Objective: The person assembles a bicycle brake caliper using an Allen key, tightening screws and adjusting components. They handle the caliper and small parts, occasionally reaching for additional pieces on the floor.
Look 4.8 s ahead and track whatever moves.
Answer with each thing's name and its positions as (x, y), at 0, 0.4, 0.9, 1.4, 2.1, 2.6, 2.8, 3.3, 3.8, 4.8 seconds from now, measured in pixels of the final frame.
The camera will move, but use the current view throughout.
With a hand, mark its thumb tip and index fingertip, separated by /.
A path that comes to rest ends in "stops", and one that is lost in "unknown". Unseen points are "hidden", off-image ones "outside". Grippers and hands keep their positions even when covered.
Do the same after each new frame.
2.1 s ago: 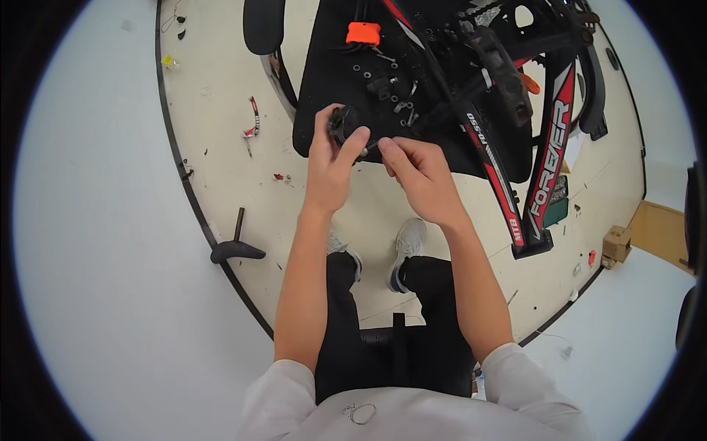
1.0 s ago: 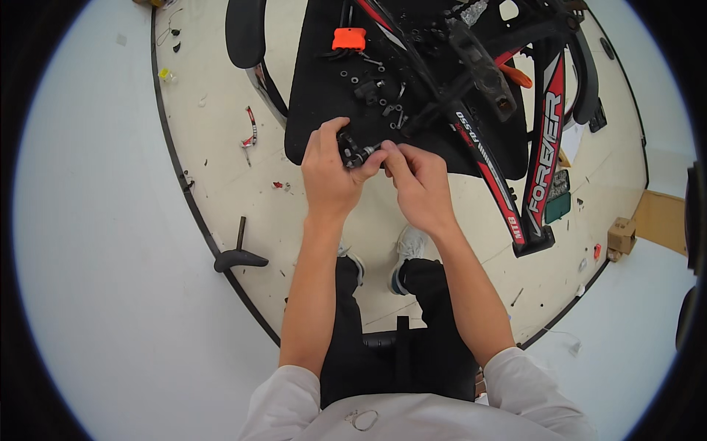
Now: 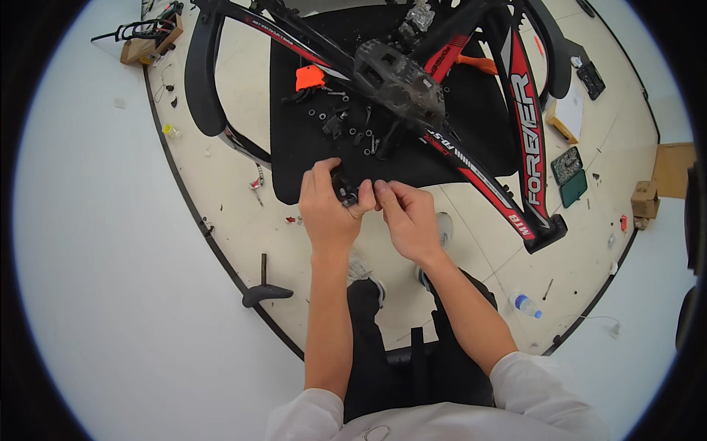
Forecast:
black brake caliper: (345, 190) (348, 216) (341, 238) (361, 222) (305, 247) (346, 193) (365, 199) (298, 188) (328, 237) (342, 202)
black Allen key: (373, 187) (381, 194) (391, 203) (403, 213) (344, 230) (377, 222) (402, 208) (345, 207) (357, 218) (359, 224)
left hand: (371, 176)/(337, 162) (330, 185)/(353, 203) (335, 203)/(352, 224) (382, 213)/(365, 230) (277, 218)/(319, 240) (366, 188)/(359, 215) (386, 197)/(371, 218) (307, 161)/(328, 190) (310, 197)/(338, 222) (365, 205)/(351, 186)
right hand: (379, 186)/(378, 208) (355, 205)/(352, 210) (362, 239)/(367, 235) (428, 182)/(436, 181) (380, 216)/(384, 206) (389, 267)/(382, 250) (418, 204)/(418, 205) (364, 244)/(352, 245) (384, 219)/(374, 222) (359, 235)/(371, 211)

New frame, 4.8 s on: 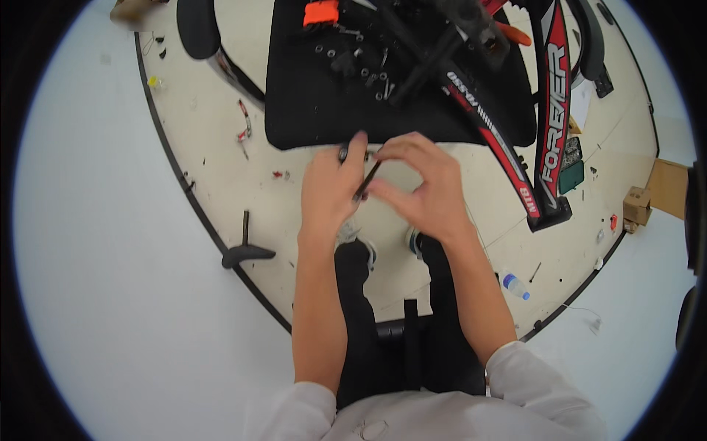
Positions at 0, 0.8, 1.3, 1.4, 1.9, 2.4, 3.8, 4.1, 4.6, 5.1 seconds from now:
black brake caliper: (345, 153) (373, 148) (357, 140) (346, 151) (354, 153) (341, 136) (389, 194) (333, 155) hidden hidden
black Allen key: (369, 178) (422, 123) (438, 135) (432, 148) (391, 155) (383, 124) hidden hidden hidden hidden
left hand: (372, 159)/(357, 137) (394, 131)/(385, 162) (379, 129)/(379, 142) (368, 132)/(365, 144) (366, 139)/(355, 147) (364, 108)/(367, 138) (410, 194)/(396, 207) (361, 139)/(353, 162) (451, 185)/(447, 172) (373, 260)/(371, 254)
right hand: (367, 191)/(384, 163) (395, 142)/(410, 155) (431, 143)/(407, 137) (439, 137)/(405, 133) (395, 141)/(393, 173) (391, 130)/(380, 162) (415, 127)/(415, 130) (409, 130)/(412, 134) (438, 140)/(432, 139) (435, 157)/(440, 158)

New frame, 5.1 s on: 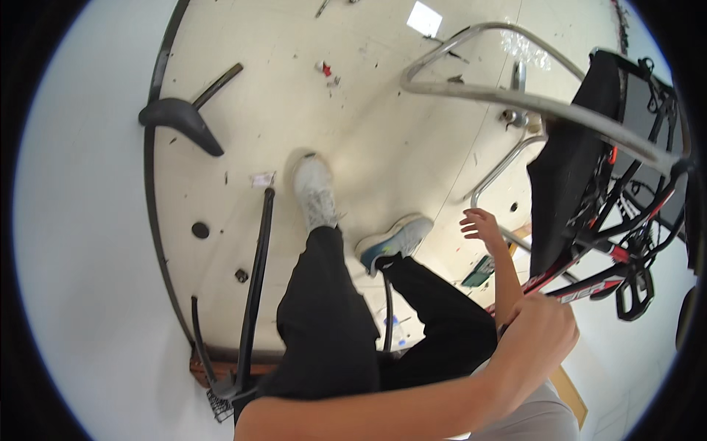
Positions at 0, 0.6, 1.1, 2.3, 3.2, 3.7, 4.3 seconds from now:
black brake caliper: hidden hidden hidden hidden (548, 272) (559, 262) (550, 270)
black Allen key: hidden hidden hidden hidden (544, 247) (551, 263) (574, 251)
left hand: (517, 337)/(522, 333) (464, 347)/(463, 340) (430, 334)/(420, 328) (507, 286)/(507, 278) (578, 243)/(559, 250) (586, 227)/(572, 237) (582, 239)/(561, 244)
right hand: (467, 213)/(463, 213) (452, 165)/(449, 169) (505, 143)/(505, 141) (462, 149)/(456, 150) (558, 240)/(550, 236) (565, 241)/(555, 231) (581, 255)/(568, 244)

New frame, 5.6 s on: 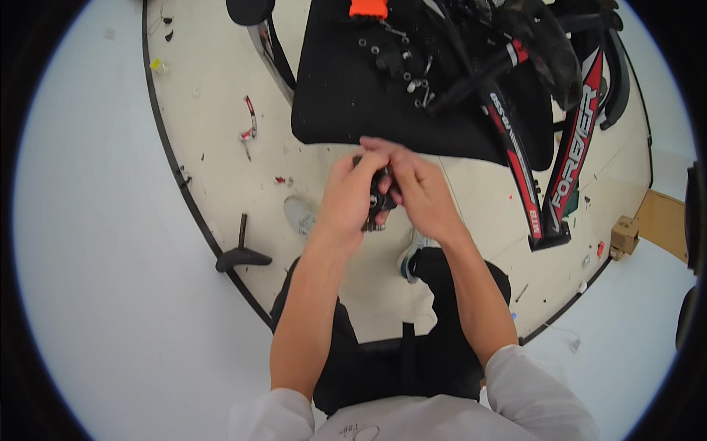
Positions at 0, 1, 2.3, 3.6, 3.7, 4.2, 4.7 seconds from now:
black brake caliper: (377, 198) (328, 143) (353, 157) (379, 189) (380, 189) (350, 157) (329, 164)
black Allen key: hidden (382, 162) (399, 161) (422, 199) (426, 194) (408, 147) (379, 178)
left hand: (381, 149)/(388, 173) (355, 128)/(357, 150) (385, 146)/(374, 176) (395, 193)/(374, 215) (398, 193)/(377, 215) (370, 137)/(347, 153) (348, 128)/(338, 158)
right hand: (394, 152)/(368, 146) (394, 230)/(381, 216) (436, 198)/(403, 153) (480, 124)/(448, 167) (474, 118)/(448, 159) (448, 130)/(424, 163) (383, 190)/(389, 228)

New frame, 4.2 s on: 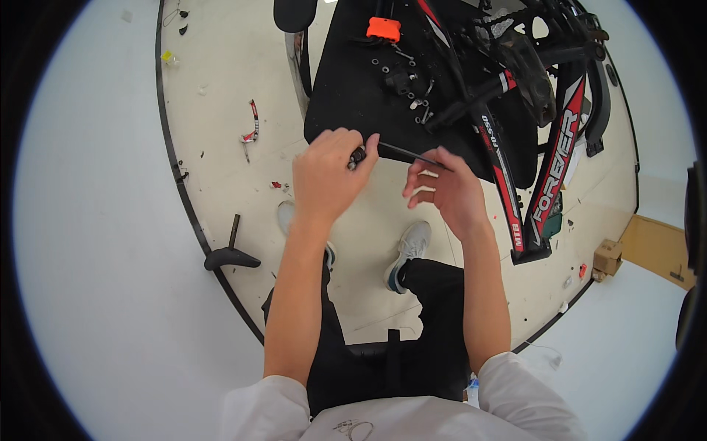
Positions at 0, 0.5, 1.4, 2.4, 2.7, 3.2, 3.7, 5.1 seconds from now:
black brake caliper: (357, 158) (339, 161) (353, 158) (353, 170) (358, 168) (355, 173) (365, 180) (404, 184)
black Allen key: (408, 153) (383, 175) (387, 170) (377, 196) (384, 193) (379, 203) (399, 192) (450, 172)
left hand: (376, 142)/(354, 154) (359, 131)/(347, 157) (368, 148)/(359, 168) (381, 149)/(373, 178) (383, 140)/(372, 173) (386, 148)/(366, 178) (384, 142)/(375, 171) (429, 182)/(412, 196)
right hand: (444, 141)/(421, 169) (387, 185)/(389, 220) (409, 195)/(393, 183) (414, 218)/(401, 190) (390, 221)/(381, 217) (386, 230)/(371, 227) (413, 166)/(409, 189) (479, 130)/(472, 144)

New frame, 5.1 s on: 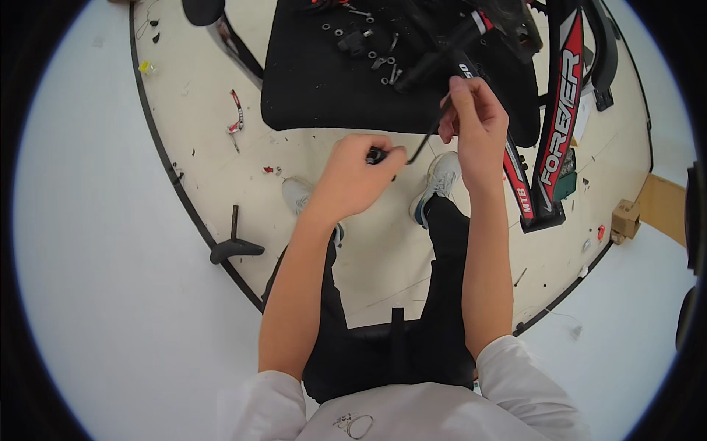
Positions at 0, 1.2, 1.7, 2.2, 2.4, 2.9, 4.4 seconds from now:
black brake caliper: (377, 157) (356, 119) (286, 167) (305, 140) (281, 117) (394, 159) (358, 161)
black Allen key: (426, 137) (400, 128) (327, 139) (338, 135) (337, 137) (446, 143) (416, 155)
left hand: (404, 150)/(389, 168) (384, 101)/(378, 126) (295, 119)/(301, 150) (328, 127)/(321, 148) (303, 91)/(306, 117) (431, 161)/(410, 180) (384, 168)/(359, 177)
right hand: (454, 82)/(449, 99) (434, 159)/(412, 136) (347, 158)/(330, 157) (373, 147)/(355, 135) (351, 209)/(338, 185) (440, 143)/(430, 115) (462, 109)/(452, 137)

